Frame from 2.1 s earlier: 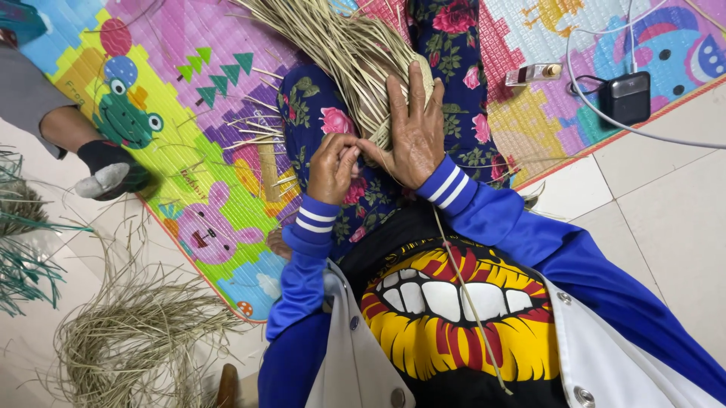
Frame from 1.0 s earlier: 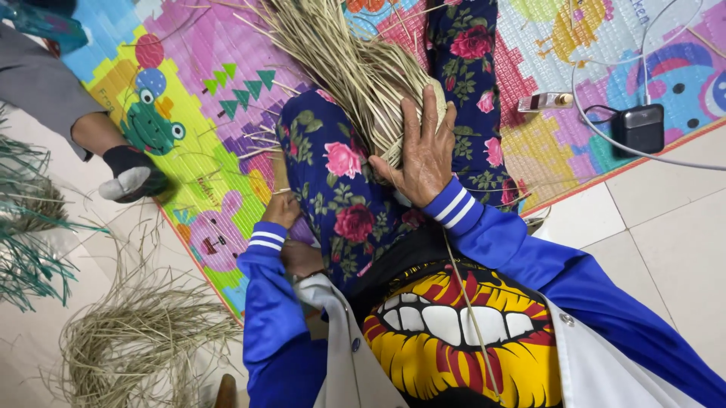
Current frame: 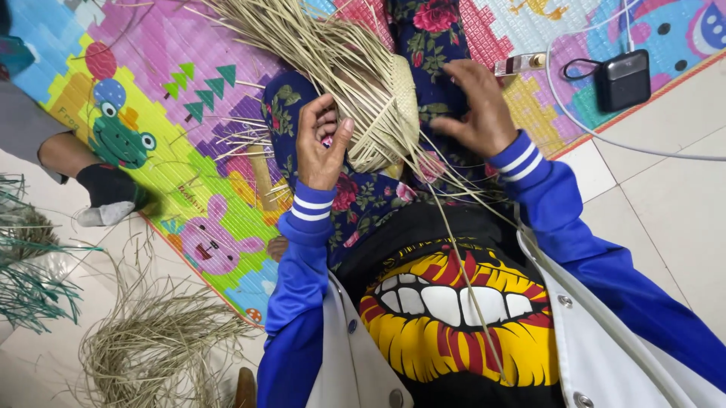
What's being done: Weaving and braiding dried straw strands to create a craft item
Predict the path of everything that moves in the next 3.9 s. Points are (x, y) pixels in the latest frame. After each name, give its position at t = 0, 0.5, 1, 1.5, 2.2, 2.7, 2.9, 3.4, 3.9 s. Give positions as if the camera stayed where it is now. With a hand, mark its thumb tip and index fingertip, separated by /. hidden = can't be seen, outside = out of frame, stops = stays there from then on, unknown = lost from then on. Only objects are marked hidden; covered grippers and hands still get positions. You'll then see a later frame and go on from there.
partly woven straw piece on a wooden form: (372, 102) (376, 98) (388, 97) (388, 98) (359, 66) (371, 93) stops
left hand: (353, 124)/(332, 97) (359, 87)/(339, 81) (408, 73)/(386, 76) (377, 57)/(366, 41) (425, 91)/(431, 76) (377, 159)/(355, 116) (371, 134)/(357, 105) (370, 129)/(371, 115) (374, 127)/(369, 113)
right hand: (431, 124)/(444, 64) (406, 139)/(418, 76) (408, 139)/(416, 92) (408, 141)/(405, 64) (393, 99)/(387, 85) (385, 139)/(378, 116) (376, 145)/(371, 118) (386, 149)/(378, 139) (373, 132)/(369, 125)

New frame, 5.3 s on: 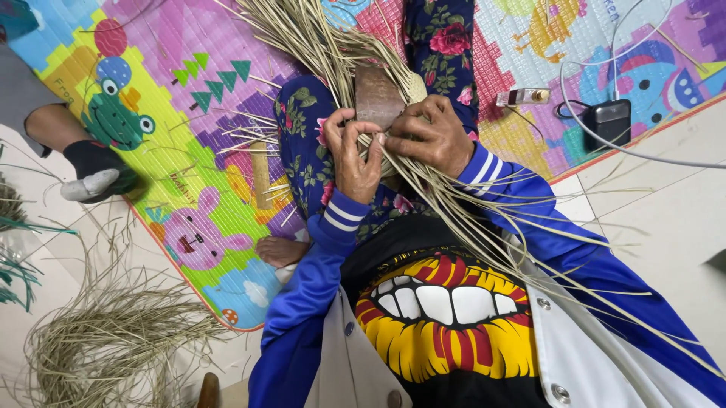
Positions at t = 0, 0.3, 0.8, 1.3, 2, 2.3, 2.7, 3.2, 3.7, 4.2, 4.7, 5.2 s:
partly woven straw piece on a wooden form: (380, 104) (374, 100) (375, 102) (369, 93) (373, 94) (374, 92) (374, 91) (380, 93) stops
left hand: (382, 134)/(378, 130) (381, 138)/(371, 123) (375, 132)/(376, 127) (377, 127)/(374, 125) (379, 131)/(378, 120) (378, 127)/(382, 123) (381, 131)/(377, 121) (387, 130)/(385, 121) (390, 129)/(377, 114) (387, 133)/(378, 115) (389, 133)/(381, 116) (394, 131)/(390, 119)
right hand: (387, 149)/(387, 140) (383, 123)/(378, 114) (386, 148)/(380, 128) (384, 150)/(388, 139) (394, 132)/(394, 117) (397, 138)/(395, 120) (391, 133)/(390, 117) (397, 138)/(402, 129) (397, 114)/(390, 108) (385, 112)/(390, 106) (394, 114)/(394, 107) (409, 140)/(410, 126)

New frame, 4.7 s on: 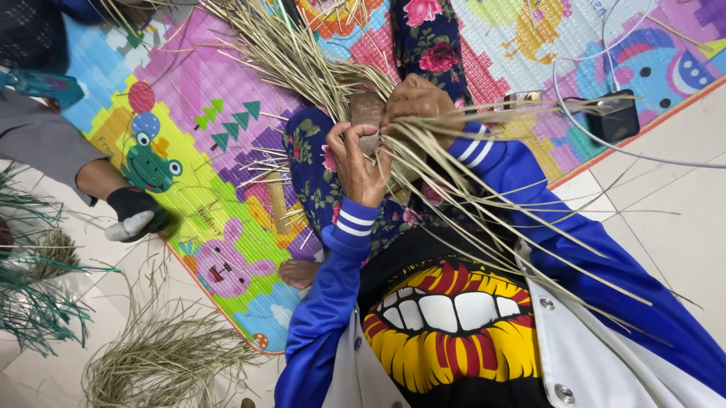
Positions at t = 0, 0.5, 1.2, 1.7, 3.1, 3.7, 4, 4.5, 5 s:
left hand: (385, 149)/(374, 134) (389, 146)/(383, 136) (392, 145)/(376, 132) (389, 141)/(369, 124) (385, 142)/(388, 134) (394, 141)/(381, 123) (389, 137)/(390, 131) (391, 143)/(388, 130) (395, 136)/(394, 129)
right hand: (386, 130)/(387, 123) (402, 153)/(402, 139) (406, 137)/(398, 127) (403, 140)/(391, 126) (404, 151)/(401, 138) (394, 108)/(388, 102) (401, 134)/(399, 124) (398, 121)/(398, 113) (405, 129)/(403, 120)

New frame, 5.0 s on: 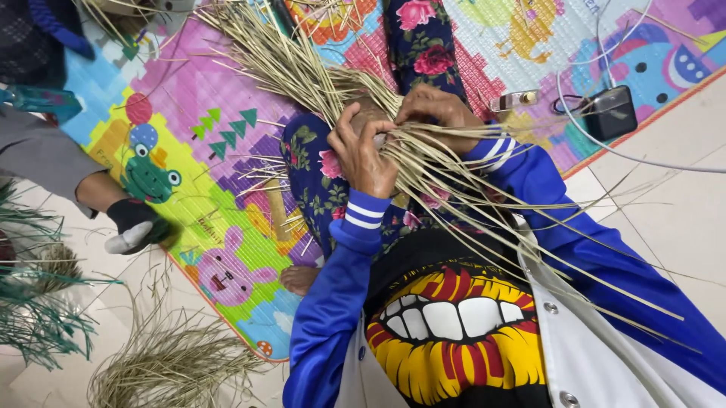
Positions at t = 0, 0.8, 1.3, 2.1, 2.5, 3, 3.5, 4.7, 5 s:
partly woven straw piece on a wooden form: (372, 116) (374, 113) (377, 115) (372, 116) (375, 116) (374, 113) (374, 121) (380, 136) (375, 130)
left hand: (392, 140)/(391, 134) (378, 157)/(385, 133) (392, 146)/(387, 137) (400, 139)/(391, 131) (403, 138)/(388, 127) (399, 144)/(395, 133) (392, 143)/(392, 132) (282, 67)/(293, 78) (258, 57)/(278, 57)
right hand: (402, 134)/(399, 125) (401, 113)/(394, 96) (409, 138)/(406, 127) (404, 129)/(402, 120) (409, 125)/(407, 122) (405, 132)/(403, 125) (400, 184)/(398, 148) (543, 248)/(552, 233) (414, 172)/(429, 148)

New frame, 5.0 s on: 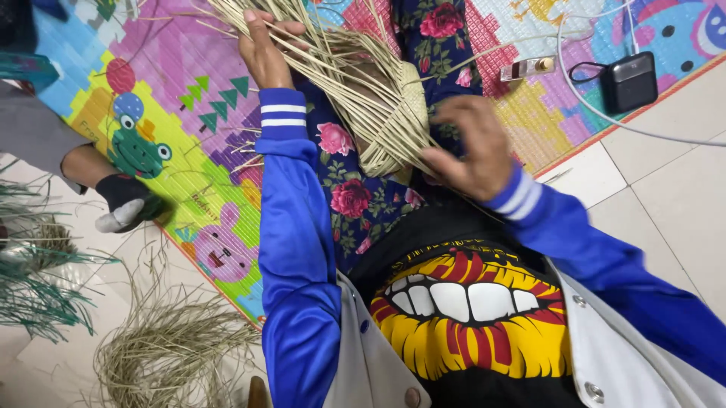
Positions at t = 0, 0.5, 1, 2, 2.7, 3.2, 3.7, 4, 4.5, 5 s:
partly woven straw piece on a wooden form: (377, 102) (366, 104) (364, 107) (374, 105) (365, 97) (386, 111) (376, 94) (370, 88) (368, 92) (372, 86)
left hand: (244, 18)/(267, 19) (260, 27)/(284, 28) (266, 33)/(289, 36) (204, 42)/(212, 48) (427, 150)/(398, 89) (212, 39)/(181, 18) (451, 163)/(442, 123) (448, 165)/(441, 142) (458, 166)/(449, 146) (448, 158)/(438, 147)
right hand: (423, 150)/(439, 123) (368, 157)/(385, 137) (360, 146)/(373, 144) (404, 172)/(426, 122) (453, 185)/(445, 167) (461, 142)/(458, 118) (423, 105)/(415, 98) (399, 99)/(401, 98) (407, 89)/(409, 97) (407, 92)/(409, 90)

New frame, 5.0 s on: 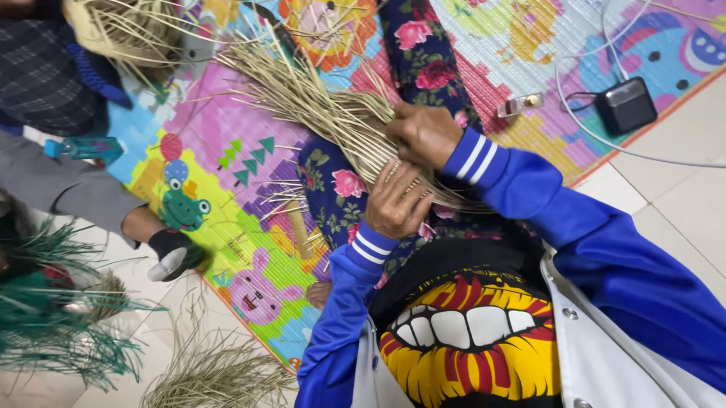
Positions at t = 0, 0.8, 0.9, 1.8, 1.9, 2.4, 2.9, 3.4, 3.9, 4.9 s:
partly woven straw piece on a wooden form: (369, 136) (367, 138) (367, 136) (369, 136) (367, 134) (369, 133) (370, 134) (376, 139) (397, 152) (380, 148)
left hand: (436, 194)/(427, 185) (431, 193)/(422, 184) (430, 192)/(422, 184) (430, 188)/(419, 183) (429, 187)/(418, 182) (430, 185)/(419, 183) (430, 183)/(418, 181) (424, 182)/(414, 182) (401, 148)/(394, 143) (366, 206)/(361, 213)
right hand: (399, 139)/(402, 137) (399, 139)/(402, 140) (397, 138)/(402, 137) (397, 142)/(404, 142) (401, 145)/(405, 141) (401, 147)/(403, 136) (402, 142)/(401, 139) (293, 256)/(279, 254) (432, 149)/(418, 140) (411, 158)/(404, 144)

